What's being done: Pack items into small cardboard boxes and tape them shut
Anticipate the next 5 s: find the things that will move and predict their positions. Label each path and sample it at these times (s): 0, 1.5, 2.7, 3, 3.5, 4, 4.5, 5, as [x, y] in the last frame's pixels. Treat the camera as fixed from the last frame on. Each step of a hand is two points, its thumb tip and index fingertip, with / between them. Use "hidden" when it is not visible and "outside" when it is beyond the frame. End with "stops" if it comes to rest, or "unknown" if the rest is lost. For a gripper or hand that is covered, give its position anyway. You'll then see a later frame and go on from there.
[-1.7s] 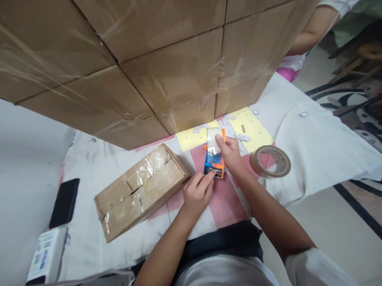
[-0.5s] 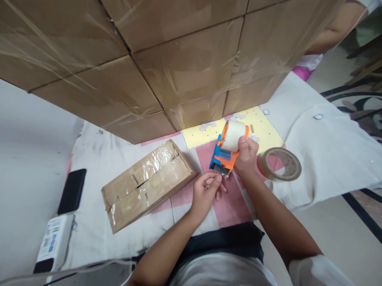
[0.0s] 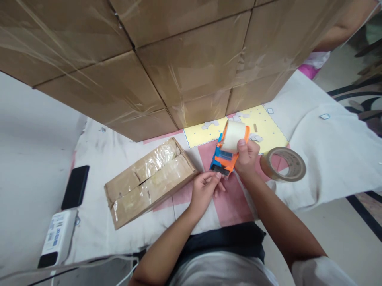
orange and blue tape dispenser: [229, 148] [229, 149] [232, 149] [232, 149] [232, 149] [235, 149] stops
strip of clear tape: hidden [219, 177] [225, 178] [224, 179] [225, 182] [226, 180] [226, 180] [223, 177]
left hand: [221, 172]/[224, 181] [220, 173]/[219, 182] [223, 180]/[221, 190] [222, 182]/[221, 192] [223, 186]/[222, 196] [224, 182]/[221, 192] stops
right hand: [241, 140]/[237, 153] [239, 140]/[236, 153] [240, 136]/[238, 152] [239, 136]/[239, 153] [239, 137]/[239, 153] [244, 136]/[241, 148] [251, 136]/[246, 150] [248, 135]/[242, 147]

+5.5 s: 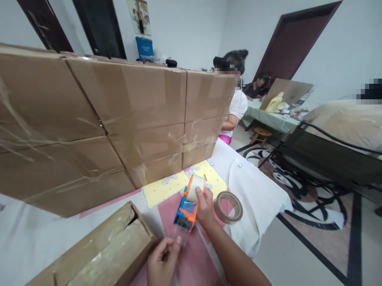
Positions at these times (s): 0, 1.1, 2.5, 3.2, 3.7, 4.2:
strip of clear tape: [181, 235] [181, 235] [182, 237] [181, 239] [182, 240] [183, 243]
right hand: [196, 186]/[195, 198] [199, 186]/[194, 195] [200, 187]/[194, 188] [199, 188]/[192, 195] [199, 189]/[194, 194] unknown

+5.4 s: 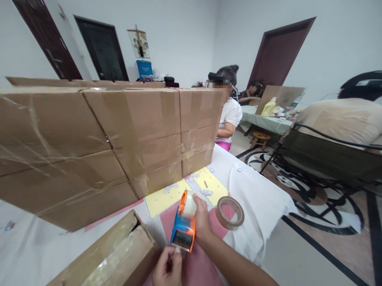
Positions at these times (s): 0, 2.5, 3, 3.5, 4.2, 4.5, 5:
orange and blue tape dispenser: [185, 221] hidden hidden [189, 221] [194, 215] [190, 210] [189, 202]
strip of clear tape: [180, 252] hidden hidden [183, 254] [170, 261] [167, 263] [147, 275]

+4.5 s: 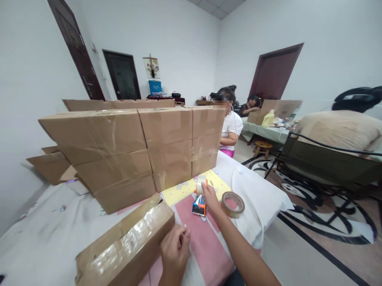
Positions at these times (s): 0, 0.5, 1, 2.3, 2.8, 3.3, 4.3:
small taped cardboard box: [127, 242] [127, 242] [127, 242] [145, 230] [146, 230] [149, 226] [144, 229]
strip of clear tape: [186, 227] [175, 228] [169, 244] [137, 227] [136, 227] [138, 220] [123, 257]
left hand: [186, 232]/[187, 234] [174, 235]/[176, 238] [161, 254]/[163, 272] [142, 249]/[140, 236] [142, 250]/[141, 237] [143, 250]/[141, 240] [117, 271]/[127, 262]
right hand: [202, 181]/[202, 191] [189, 210]/[186, 209] [173, 237]/[173, 243] [142, 217]/[145, 222] [141, 218]/[145, 219] [145, 205]/[149, 198] [127, 263]/[126, 260]

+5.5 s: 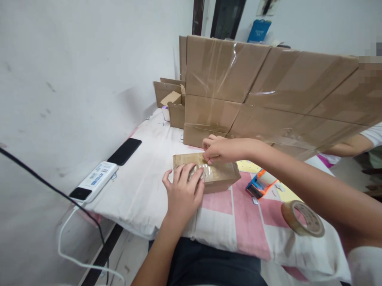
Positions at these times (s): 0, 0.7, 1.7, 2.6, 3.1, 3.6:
small taped cardboard box: [206, 172] [206, 172] [206, 172] [271, 174] [352, 192] [331, 175]
left hand: [201, 179]/[204, 171] [200, 178]/[203, 170] [203, 183]/[211, 180] [232, 199]/[245, 193] [204, 192]/[204, 197] [174, 183]/[176, 188]
right hand: [211, 162]/[213, 167] [214, 159]/[217, 165] [206, 163]/[206, 154] [300, 219]/[316, 186] [355, 203]/outside [330, 180]/[371, 173]

